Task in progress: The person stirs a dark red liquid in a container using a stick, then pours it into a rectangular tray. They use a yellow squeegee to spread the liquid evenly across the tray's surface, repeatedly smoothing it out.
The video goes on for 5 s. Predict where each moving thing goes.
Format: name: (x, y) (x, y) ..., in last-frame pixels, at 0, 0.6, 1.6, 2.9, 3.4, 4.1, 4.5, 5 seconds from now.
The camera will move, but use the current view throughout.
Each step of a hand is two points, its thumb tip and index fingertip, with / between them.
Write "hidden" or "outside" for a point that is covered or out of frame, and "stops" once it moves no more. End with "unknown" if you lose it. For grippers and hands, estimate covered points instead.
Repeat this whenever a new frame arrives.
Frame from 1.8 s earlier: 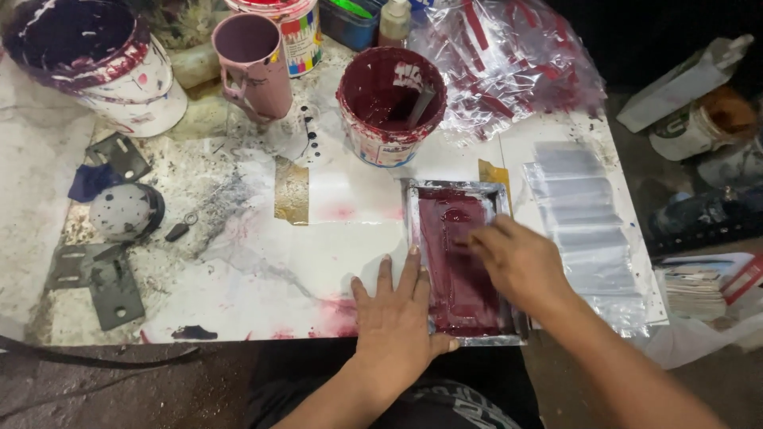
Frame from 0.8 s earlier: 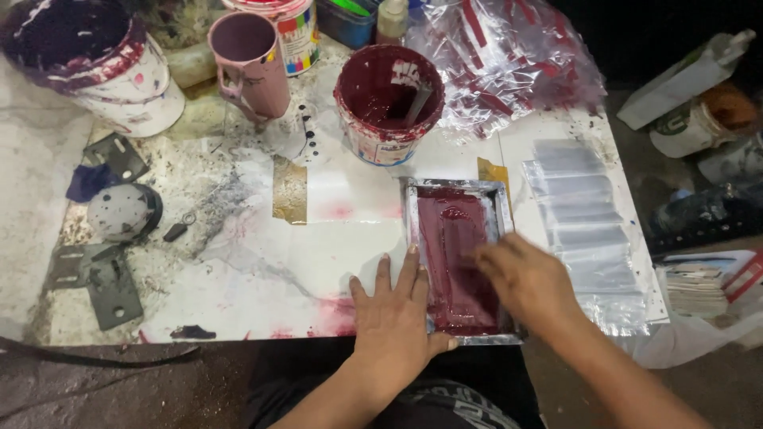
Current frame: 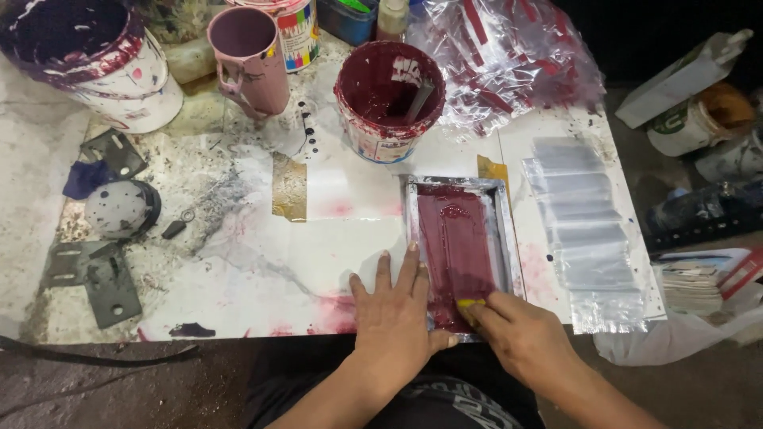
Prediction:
metal screen-printing frame with red ink: (460, 259) (460, 259) (471, 259) (449, 259) (385, 258) (404, 258) stops
small yellow squeegee: (469, 306) (471, 315) (483, 323) (454, 332) (401, 328) (413, 327) stops
left hand: (459, 340)/(423, 271) (455, 337)/(422, 268) (432, 252)/(411, 258) (394, 256)/(379, 268) (334, 261)/(322, 275) (352, 259)/(343, 270) stops
right hand: (476, 317)/(466, 307) (473, 334)/(471, 324) (527, 253)/(530, 265) (522, 259)/(532, 268) (535, 265)/(531, 266) (473, 335)/(468, 318) (471, 341)/(467, 314) (469, 341)/(467, 316)

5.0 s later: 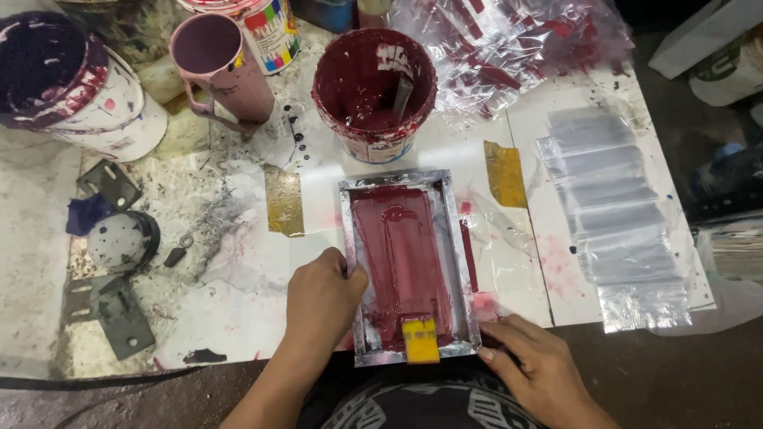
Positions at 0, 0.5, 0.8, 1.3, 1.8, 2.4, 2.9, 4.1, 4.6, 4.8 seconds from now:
left hand: (354, 269)/(343, 286) (355, 268)/(344, 287) (355, 270)/(345, 287) (355, 269)/(343, 285) (354, 269)/(342, 285) (354, 269)/(340, 287) (353, 270)/(339, 287) (360, 266)/(345, 278) (363, 304)/(341, 268) (381, 339)/(357, 282)
right hand: (482, 350)/(479, 322) (483, 352)/(481, 322) (482, 353)/(481, 324) (481, 351)/(477, 322) (480, 352)/(480, 323) (479, 351)/(478, 323) (479, 351)/(478, 324) (478, 349)/(476, 331) (479, 349)/(475, 326) (461, 362)/(466, 325)

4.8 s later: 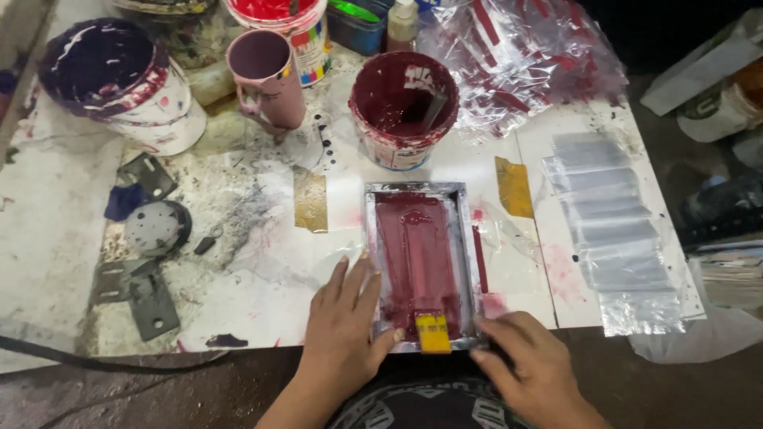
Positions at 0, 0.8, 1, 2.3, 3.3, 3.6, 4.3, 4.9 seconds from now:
small yellow squeegee: (433, 332) (427, 252) (406, 218) (418, 213) (423, 284) (433, 322) (425, 204) (417, 212)
left hand: (398, 331)/(379, 276) (410, 353)/(380, 276) stops
right hand: (475, 353)/(479, 320) (429, 260)/(428, 251) (412, 223)/(406, 215) (425, 216)/(419, 211) (430, 274)/(425, 278) (438, 327)/(441, 331) (430, 207)/(426, 195) (426, 215)/(423, 211)

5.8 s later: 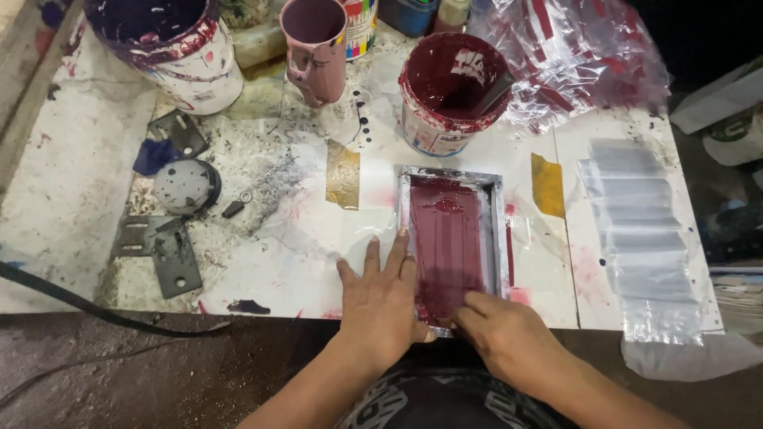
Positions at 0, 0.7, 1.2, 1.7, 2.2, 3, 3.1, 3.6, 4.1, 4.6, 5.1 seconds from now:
metal screen-printing frame with red ink: (452, 251) (452, 251) (452, 251) (452, 251) (452, 251) (452, 251) (452, 251) (455, 254) (453, 254) (372, 239) (374, 244)
small yellow squeegee: (457, 319) (451, 200) (451, 205) (444, 205) (451, 312) (455, 328) (455, 328) (455, 328) (453, 330) (381, 314) (382, 316)
left hand: (432, 336)/(407, 263) (434, 339)/(408, 259) (433, 339)/(408, 262) (433, 338)/(408, 261) (432, 336)/(408, 261) (426, 295)/(406, 247) (412, 282)/(396, 246) (416, 250)/(393, 258) (404, 249)/(391, 261) (320, 245)/(309, 250) (324, 246)/(312, 258)
right hand: (462, 323)/(468, 333) (464, 203)/(460, 198) (459, 207)/(459, 204) (450, 205)/(457, 210) (456, 326)/(454, 327) (565, 276)/(566, 268) (574, 271)/(574, 265) (563, 268)/(572, 271) (563, 267)/(571, 274) (570, 267)/(573, 268) (578, 273)/(577, 275)

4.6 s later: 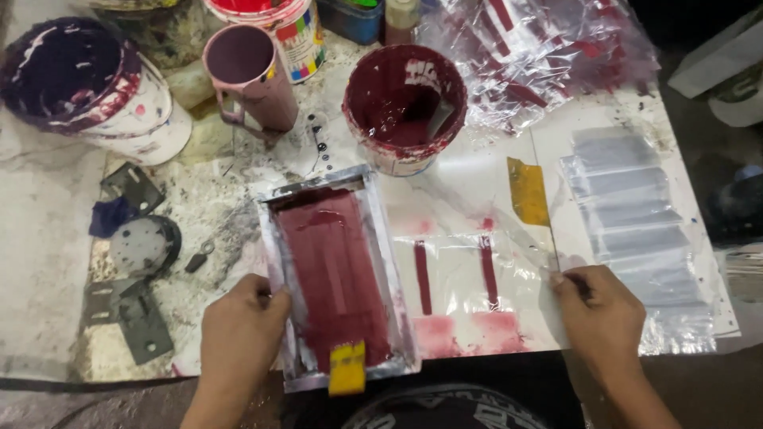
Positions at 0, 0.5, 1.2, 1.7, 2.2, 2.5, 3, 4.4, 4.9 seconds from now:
metal screen-printing frame with red ink: (337, 279) (342, 282) (360, 279) (361, 284) (357, 286) stops
left hand: (282, 293)/(274, 297) (289, 291)/(280, 304) (308, 290)/(297, 304) (309, 294)/(297, 311) stops
right hand: (558, 278)/(562, 278) (565, 289)/(563, 291) (429, 374)/(431, 351) (428, 376)/(428, 355) stops

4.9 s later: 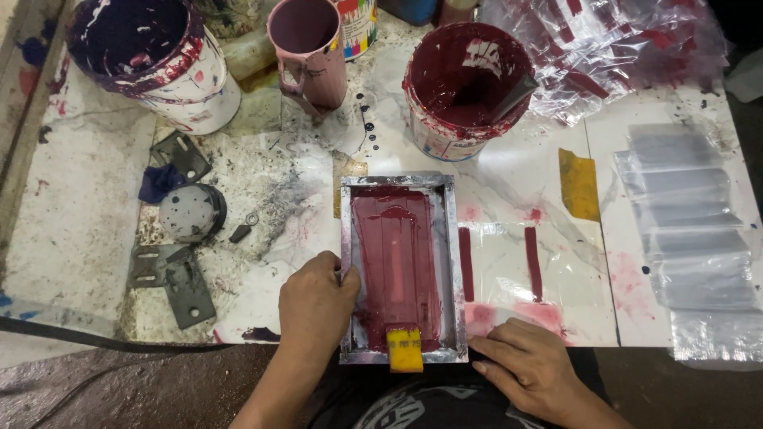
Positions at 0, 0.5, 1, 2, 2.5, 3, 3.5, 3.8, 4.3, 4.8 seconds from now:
small yellow squeegee: (404, 350) (404, 350) (404, 350) (397, 356) (395, 337) (393, 273) (386, 205) (368, 205) (386, 200) (391, 306)
left hand: (349, 272)/(339, 290) (352, 271)/(336, 290) (350, 271)/(336, 289) (370, 330)/(351, 281) (388, 356)/(354, 276) (385, 364)/(352, 280) (383, 363)/(354, 275) (387, 364)/(353, 265) stops
right hand: (474, 360)/(470, 341) (474, 357)/(469, 340) (473, 356)/(470, 339) (401, 381)/(402, 350) (398, 333)/(415, 337) (400, 277)/(395, 274) (399, 203)/(404, 199) (377, 198)/(384, 200) (398, 194)/(406, 194) (406, 313)/(405, 301)

